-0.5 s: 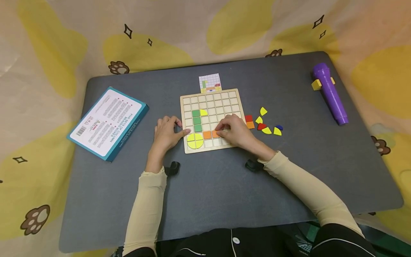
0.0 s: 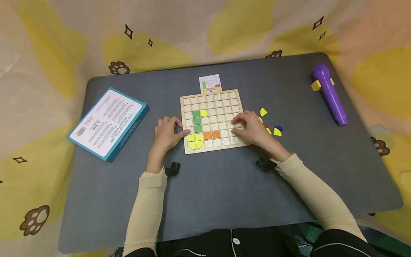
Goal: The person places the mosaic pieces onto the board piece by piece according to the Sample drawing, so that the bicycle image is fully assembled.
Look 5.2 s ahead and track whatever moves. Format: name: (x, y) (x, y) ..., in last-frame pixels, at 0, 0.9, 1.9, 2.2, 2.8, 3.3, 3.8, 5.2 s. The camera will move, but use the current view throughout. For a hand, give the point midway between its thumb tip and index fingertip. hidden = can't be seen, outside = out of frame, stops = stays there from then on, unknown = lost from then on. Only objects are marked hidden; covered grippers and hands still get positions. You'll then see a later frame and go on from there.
orange square tile: (251, 125) (251, 124) (225, 133) stops
yellow quarter-circle tile: (261, 119) (261, 119) (261, 119) (261, 119) (261, 119) (262, 122) (250, 126) (234, 132)
right hand: (230, 128) (248, 125) (221, 134) (224, 133) (227, 131) (257, 122) (251, 125) (247, 129)

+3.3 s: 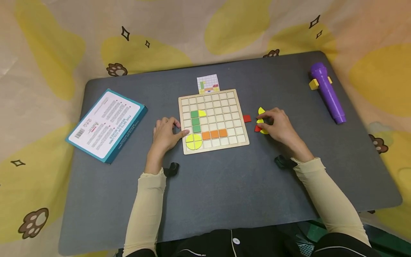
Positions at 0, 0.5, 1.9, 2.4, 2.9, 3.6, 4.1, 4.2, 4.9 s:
yellow quarter-circle tile: (260, 121) (248, 126) (232, 132) stops
yellow quarter-circle tile: (264, 132) hidden hidden (265, 130) (249, 128) (240, 131) stops
right hand: (255, 122) (249, 125) (245, 128) (260, 129) (246, 128) (242, 129) (264, 128) (268, 128) (270, 131)

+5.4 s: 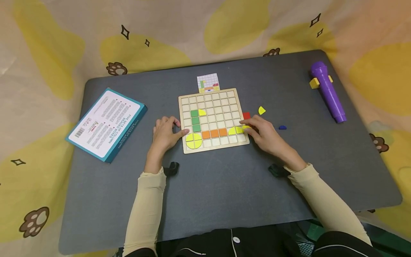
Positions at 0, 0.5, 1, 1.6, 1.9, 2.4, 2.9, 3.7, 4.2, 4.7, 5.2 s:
yellow quarter-circle tile: (245, 127) (234, 134) (233, 138) stops
yellow quarter-circle tile: (261, 110) (261, 110) (261, 110) (261, 110) (261, 110) (261, 110) (260, 111) (245, 127) (240, 137) stops
right hand: (240, 128) (231, 132) (227, 137) (229, 139) (232, 138) (250, 112) (258, 111) (243, 126) (240, 135) (241, 131) (248, 119)

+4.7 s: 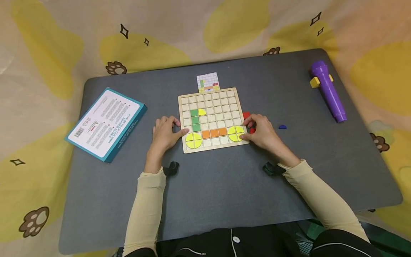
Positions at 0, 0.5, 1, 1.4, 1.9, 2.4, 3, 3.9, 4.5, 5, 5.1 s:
red quarter-circle tile: (252, 131) (252, 131) (253, 132) (252, 128) (247, 119) (231, 122) stops
red square tile: (246, 114) (246, 114) (246, 114) (246, 114) (246, 114) (246, 114) (246, 114) (247, 112) (238, 121) stops
right hand: (241, 131) (248, 118) (251, 130) (249, 129) (242, 121) (229, 118) (231, 118) (244, 114) (236, 122) (256, 119) (262, 122)

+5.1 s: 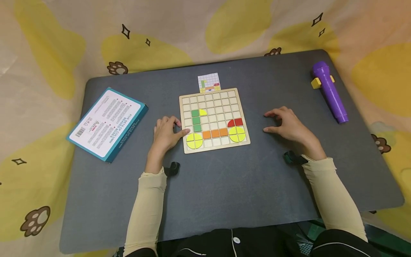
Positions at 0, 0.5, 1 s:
right hand: (263, 122) (275, 126) unknown

